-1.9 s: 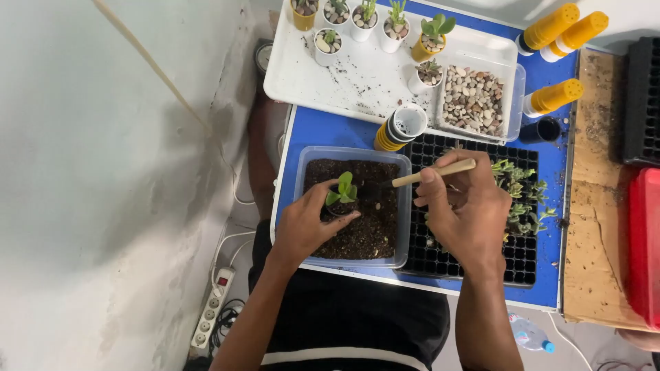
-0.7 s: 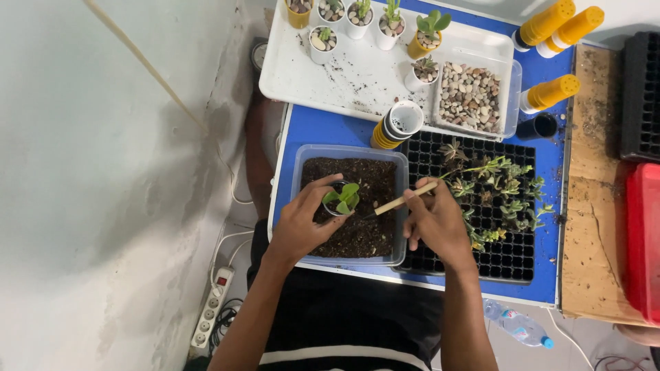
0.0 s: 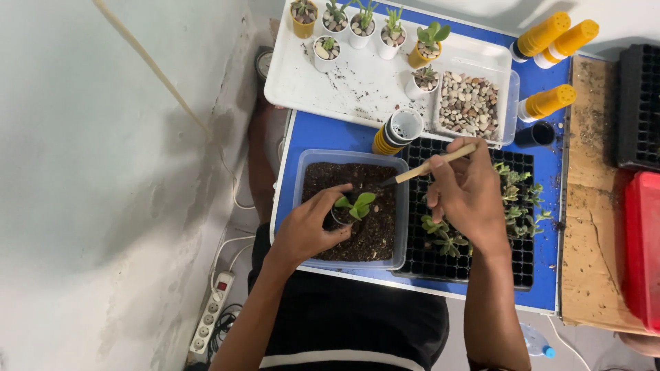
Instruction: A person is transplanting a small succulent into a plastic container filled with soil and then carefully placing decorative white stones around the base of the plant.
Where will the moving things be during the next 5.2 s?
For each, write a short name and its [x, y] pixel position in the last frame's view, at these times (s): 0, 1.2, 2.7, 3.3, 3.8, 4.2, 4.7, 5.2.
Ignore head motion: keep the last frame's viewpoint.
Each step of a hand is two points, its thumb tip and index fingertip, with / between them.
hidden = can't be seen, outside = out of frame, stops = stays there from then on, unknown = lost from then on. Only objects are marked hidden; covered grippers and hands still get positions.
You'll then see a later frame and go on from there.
small black pot with green succulent: [348, 209] [344, 201] [341, 199] [341, 203] [337, 206] [334, 203] stops
mini trowel with wooden handle: [418, 171] [383, 218] [414, 191] [386, 216] [384, 221] [421, 206] [395, 193] [411, 198]
left hand: [356, 224]/[348, 198] [358, 220]/[339, 195] [360, 222]/[337, 194] [356, 219]/[328, 189] [360, 222]/[333, 189] [357, 214]/[322, 188] [357, 214]/[325, 179] [360, 216]/[328, 180]
right hand: [441, 160]/[445, 151] [398, 214]/[402, 211] [426, 182]/[444, 174] [398, 212]/[407, 208] [400, 213]/[406, 211] [442, 197]/[447, 194] [411, 183]/[422, 179] [430, 194]/[445, 189]

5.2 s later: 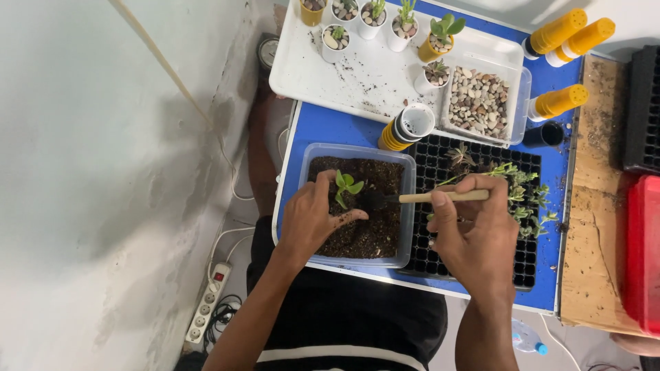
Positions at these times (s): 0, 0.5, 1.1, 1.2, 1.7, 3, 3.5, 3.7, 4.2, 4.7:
small black pot with green succulent: [343, 195] [341, 206] [348, 206] [348, 207] [351, 207] stops
mini trowel with wooden handle: [424, 198] [425, 207] [417, 213] [423, 211] [431, 210] [426, 209] [431, 211] [423, 214] [431, 213] [425, 218]
left hand: [367, 213]/[335, 176] [370, 216]/[355, 175] [371, 217]/[358, 170] [371, 219]/[356, 170] [376, 221]/[360, 169] [377, 224]/[368, 176] [378, 220]/[371, 174] [376, 218]/[369, 173] [375, 217]/[368, 172] [369, 218]/[367, 172]
right hand: [444, 195]/[460, 190] [464, 205]/[470, 204] [450, 214]/[453, 214] [460, 212]/[462, 212] [469, 211]/[474, 213] [463, 209]/[466, 209] [470, 213]/[475, 214] [461, 216]/[465, 217] [470, 214]/[475, 215] [460, 215]/[465, 216]

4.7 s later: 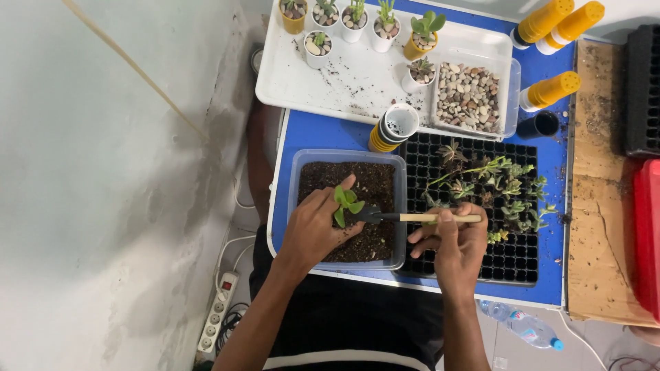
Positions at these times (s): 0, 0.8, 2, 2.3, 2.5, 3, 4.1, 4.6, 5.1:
mini trowel with wooden handle: [416, 217] [411, 217] [411, 212] [412, 212] [412, 212] [404, 211] [421, 210] [431, 209] [414, 207]
left hand: [361, 221]/[354, 174] [370, 227]/[361, 180] [352, 216]/[327, 165] [351, 218]/[319, 159] [346, 226]/[326, 167] [360, 216]/[356, 174] [367, 224]/[348, 172] [357, 233]/[356, 177] [375, 243]/[356, 178]
right hand: [451, 213]/[456, 213] [445, 208]/[451, 207] [445, 206]/[449, 204] [446, 206]/[449, 204] [448, 207]/[450, 204] [440, 204]/[445, 202] [453, 202]/[457, 199] [469, 198]/[473, 195] [449, 192]/[452, 188]

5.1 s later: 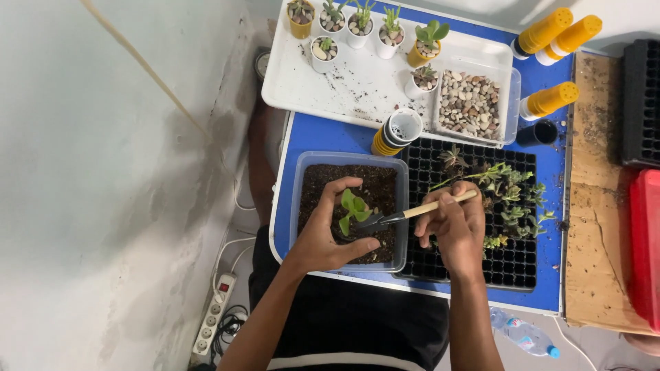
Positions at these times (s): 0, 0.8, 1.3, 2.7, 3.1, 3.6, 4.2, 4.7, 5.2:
mini trowel with wooden handle: [415, 211] [418, 207] [414, 208] [416, 211] [419, 211] [414, 211] [426, 210] stops
left hand: [377, 245]/[359, 181] [378, 255]/[369, 187] [376, 248]/[371, 190] [369, 246]/[370, 189] [372, 244]/[362, 184] [370, 239]/[360, 183] [366, 232]/[358, 186] [360, 236]/[352, 182] [357, 228]/[344, 182]
right hand: [449, 197]/[452, 193] [450, 188]/[452, 183] [446, 188]/[450, 184] [447, 191]/[451, 188] [456, 191]/[461, 189] [447, 194]/[452, 192] [461, 194]/[467, 191] [462, 194]/[466, 191] [468, 202]/[473, 201]

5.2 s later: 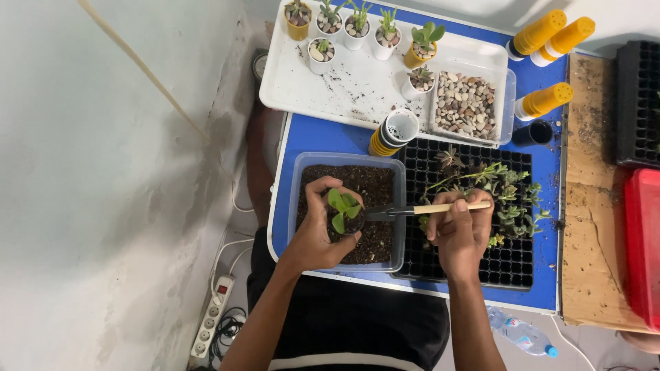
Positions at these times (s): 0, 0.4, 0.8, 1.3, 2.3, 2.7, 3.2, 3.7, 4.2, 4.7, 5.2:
small black pot with green succulent: [344, 216] [343, 218] [345, 211] [353, 205] [347, 215] [347, 216] [347, 217] [354, 228] [352, 231] [352, 230] [350, 220]
mini trowel with wooden handle: [426, 209] [423, 208] [424, 207] [423, 201] [423, 202] [395, 207] [447, 195] [414, 201] [418, 201] [411, 212] [427, 207]
left hand: [355, 228]/[341, 182] [365, 233]/[339, 199] [365, 232]/[351, 201] [360, 235]/[364, 187] [355, 239]/[352, 208] [361, 243]/[357, 212] [352, 247]/[347, 201] [349, 261]/[356, 211] [350, 261]/[357, 216] [350, 258]/[361, 220] [362, 243]/[354, 210]
right hand: [465, 201]/[470, 200] [461, 198]/[465, 196] [463, 196]/[467, 194] [461, 189]/[467, 187] [454, 195]/[463, 191] [411, 204]/[417, 200] [497, 186]/[496, 184] [449, 174]/[446, 170] [456, 174]/[453, 169] [448, 189]/[446, 187] [471, 189]/[469, 183]

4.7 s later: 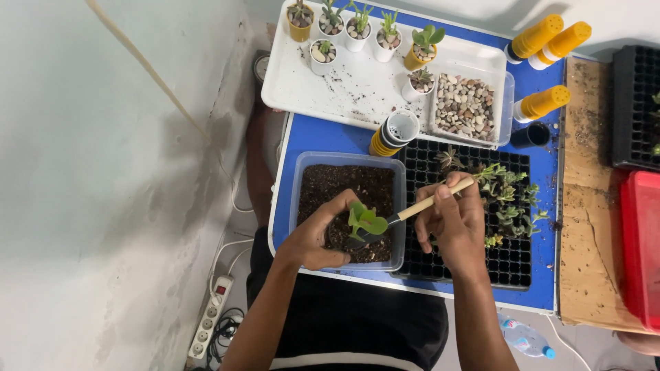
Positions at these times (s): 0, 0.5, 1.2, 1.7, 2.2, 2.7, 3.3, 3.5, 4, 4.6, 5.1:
small black pot with green succulent: [353, 228] [351, 218] [348, 219] [348, 221] [349, 220] [347, 224] [343, 223] [339, 218] [336, 214] [343, 223] [348, 208]
mini trowel with wooden handle: [411, 210] [427, 206] [405, 213] [412, 211] [413, 210] [418, 214] [439, 208] [423, 200] [377, 197] stops
left hand: [350, 255]/[362, 218] [362, 240]/[355, 208] [363, 229]/[361, 193] [360, 233]/[363, 199] [363, 227]/[362, 201] [366, 225]/[365, 215] [356, 230]/[359, 216] [352, 231]/[350, 185] [348, 232]/[338, 181] [361, 246]/[349, 182] [348, 226]/[349, 178]
right hand: [448, 188]/[446, 186] [470, 188]/[469, 182] [445, 195]/[442, 193] [452, 193]/[451, 192] [452, 196]/[453, 195] [461, 195]/[461, 193] [482, 191]/[482, 189] [461, 188]/[467, 182] [389, 189]/[398, 180] [373, 228]/[381, 188] [357, 237]/[363, 209]

